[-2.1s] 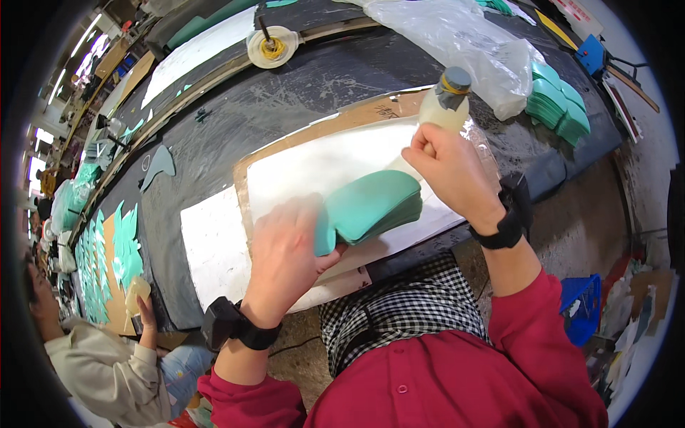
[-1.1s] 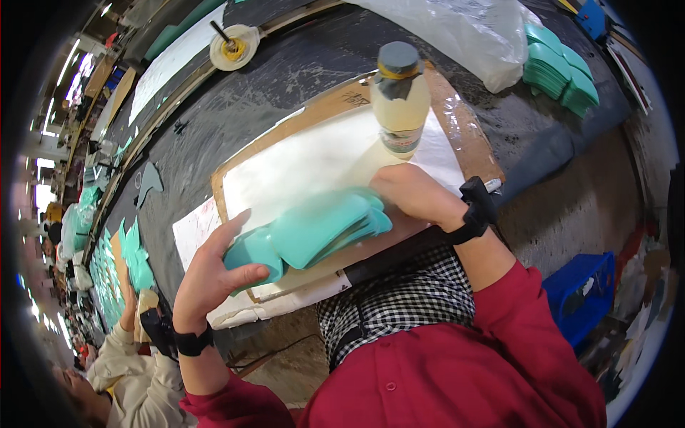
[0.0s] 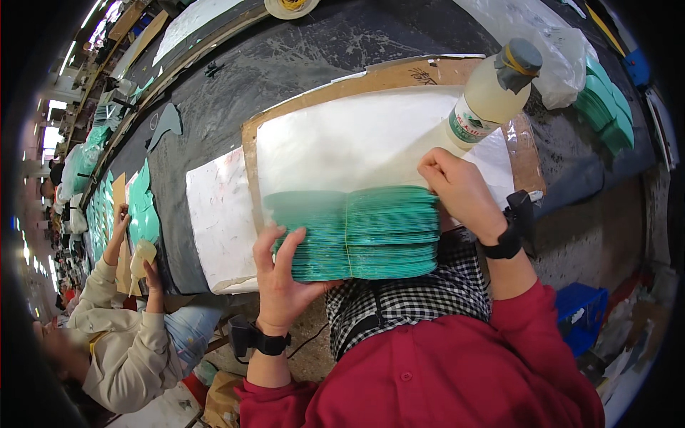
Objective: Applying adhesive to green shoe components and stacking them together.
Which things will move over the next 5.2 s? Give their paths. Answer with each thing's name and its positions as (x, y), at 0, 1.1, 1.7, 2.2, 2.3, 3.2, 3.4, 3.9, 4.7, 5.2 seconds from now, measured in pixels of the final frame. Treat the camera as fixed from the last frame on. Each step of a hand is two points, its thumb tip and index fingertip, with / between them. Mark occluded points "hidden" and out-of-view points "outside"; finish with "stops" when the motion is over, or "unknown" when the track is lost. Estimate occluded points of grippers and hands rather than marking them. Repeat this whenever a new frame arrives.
stack of green shoe pieces: (351, 235) (360, 233) (365, 236) (362, 239) (363, 238) (366, 236) (364, 237) (372, 234) (367, 236) (367, 200)
yellow rubber band: (347, 235) (348, 233) (353, 233) (353, 239) (355, 238) (371, 229) (389, 256) (417, 234) hidden hidden
left hand: (336, 278)/(299, 232) (321, 274)/(324, 186) (324, 272)/(337, 216) (323, 272)/(338, 215) (328, 267)/(342, 211) (328, 274)/(343, 212) (330, 276)/(342, 213) (329, 273)/(345, 208) (317, 270)/(332, 207) (322, 258)/(330, 182)
right hand: (426, 166)/(430, 171) (428, 209)/(425, 205) (415, 168)/(411, 163) (366, 199)/(363, 197) (366, 199)/(365, 198) (393, 187)/(401, 187) (426, 234)/(444, 225) (438, 322)/(436, 321) (463, 265)/(469, 259) (416, 248)/(415, 269)

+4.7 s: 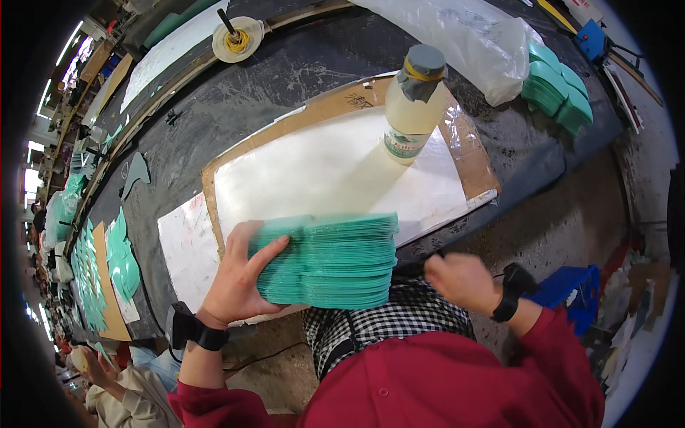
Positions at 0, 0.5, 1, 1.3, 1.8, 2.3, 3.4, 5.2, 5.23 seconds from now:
stack of green shoe pieces: (324, 262) (318, 229) (297, 175) (287, 149) (285, 143) (280, 131) (269, 123) (277, 118) (276, 118)
left hand: (284, 300)/(286, 239) (286, 288)/(281, 216) (274, 240)/(259, 170) (259, 210)/(248, 142) (256, 201)/(251, 133) (244, 186)/(246, 117) (235, 179)/(235, 109) (256, 171)/(250, 106) (257, 170)/(251, 105)
right hand: (429, 276)/(434, 269) (373, 267)/(374, 287) (341, 218)/(356, 224) (339, 205)/(342, 202) (339, 211)/(338, 205) (294, 188)/(300, 178) (392, 210)/(388, 207) outside/(229, 5) outside/(235, 6)

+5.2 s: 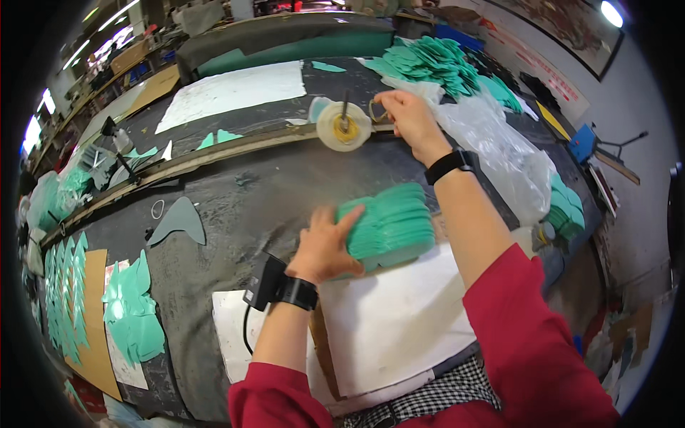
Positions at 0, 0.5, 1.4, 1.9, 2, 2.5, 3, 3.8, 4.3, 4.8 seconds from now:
stack of green shoe pieces: (383, 228) (367, 229) (376, 224) (370, 228) (373, 227) (375, 227) (379, 222) (384, 233) (370, 229) (378, 224)
yellow rubber band: (377, 110) (339, 112) (593, 349) (587, 360) (613, 344) (503, 64) hidden hidden hidden hidden
left hand: (354, 272)/(355, 207) (355, 274)/(355, 213) (334, 269)/(341, 201) (330, 273)/(337, 202) (335, 272)/(338, 203) (341, 278)/(337, 211) (352, 278)/(352, 212) (354, 279)/(357, 211) (343, 276)/(338, 203) (344, 277)/(339, 202)
right hand: (381, 95)/(373, 100) (342, 97)/(331, 97) (605, 319)/(601, 313) (593, 356)/(590, 362) (627, 347)/(622, 351) (502, 48)/(494, 54) (326, 89)/(322, 92) (371, 186)/(373, 191) (392, 256)/(373, 204) (402, 184)/(405, 175)

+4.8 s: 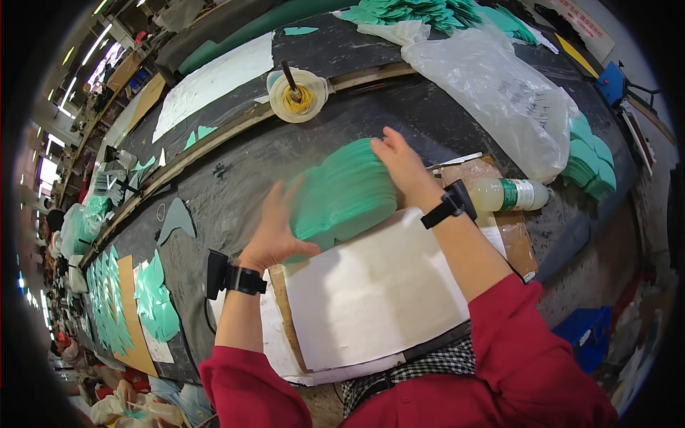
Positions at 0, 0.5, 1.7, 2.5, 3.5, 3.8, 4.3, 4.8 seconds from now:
stack of green shoe pieces: (342, 196) (332, 188) (344, 148) (331, 162) (325, 152) (325, 145) stops
left hand: (314, 254)/(301, 178) (309, 256)/(280, 180) (342, 231)/(286, 157) (353, 184)/(361, 181) (299, 217)/(270, 203) (301, 199)/(274, 176) (308, 217)/(296, 193) (498, 198)/(502, 170)
right hand: (367, 148)/(381, 134) (389, 129)/(363, 130) (370, 125)/(333, 120) (315, 157)/(316, 140) (382, 161)/(384, 124) (367, 175)/(378, 136) (588, 217)/(590, 206) (527, 216)/(519, 207)

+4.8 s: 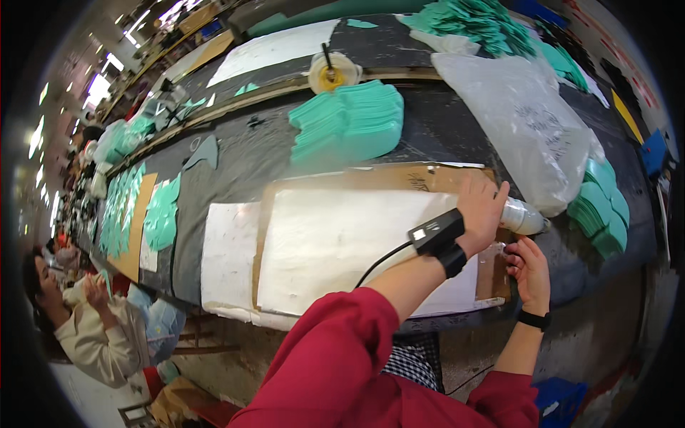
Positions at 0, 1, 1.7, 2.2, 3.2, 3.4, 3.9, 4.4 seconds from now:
plastic glue bottle: (514, 215) (321, 152) (352, 189) (342, 180) (342, 180) (318, 172) (265, 157) (233, 147)
gray bottle cap cover: hidden (332, 113) (350, 168) (336, 150) hidden hidden hidden hidden
left hand: (493, 214)/(503, 186) (195, 156)/(193, 150) (253, 126)/(251, 118) (290, 272)/(285, 259) (306, 216)/(303, 198) (333, 200)/(311, 166) (272, 158)/(265, 145) (238, 141)/(232, 137)
right hand: (521, 243)/(516, 234) (309, 186)/(320, 147) (342, 227)/(358, 187) (297, 278)/(291, 243) (307, 156)/(313, 128) (290, 161)/(300, 137) (424, 153)/(449, 98) (616, 229)/(623, 224)

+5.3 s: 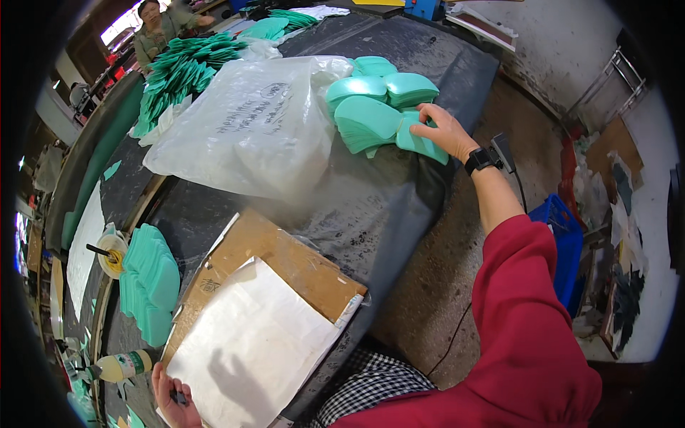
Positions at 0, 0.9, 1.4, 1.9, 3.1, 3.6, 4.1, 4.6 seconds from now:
stack of green shoe pieces: (390, 128) (398, 143) (389, 175) (389, 187) (255, 348) (230, 382) (225, 381) (225, 377)
yellow rubber band: hidden hidden (392, 175) (390, 180) (242, 357) (223, 387) stops
left hand: (160, 374)/(157, 364) (328, 290)/(329, 277) (367, 253)/(366, 238) (381, 223)/(376, 218) (243, 386)/(233, 374) (225, 408)/(203, 401) (262, 401)/(197, 397) (253, 402)/(187, 391)
right hand: (415, 127)/(427, 122) (415, 114)/(421, 114) (411, 144)/(414, 146) (416, 175)/(412, 163) (279, 362)/(262, 325) (254, 390)/(240, 367) (238, 379)/(233, 376) (242, 385)/(243, 382)

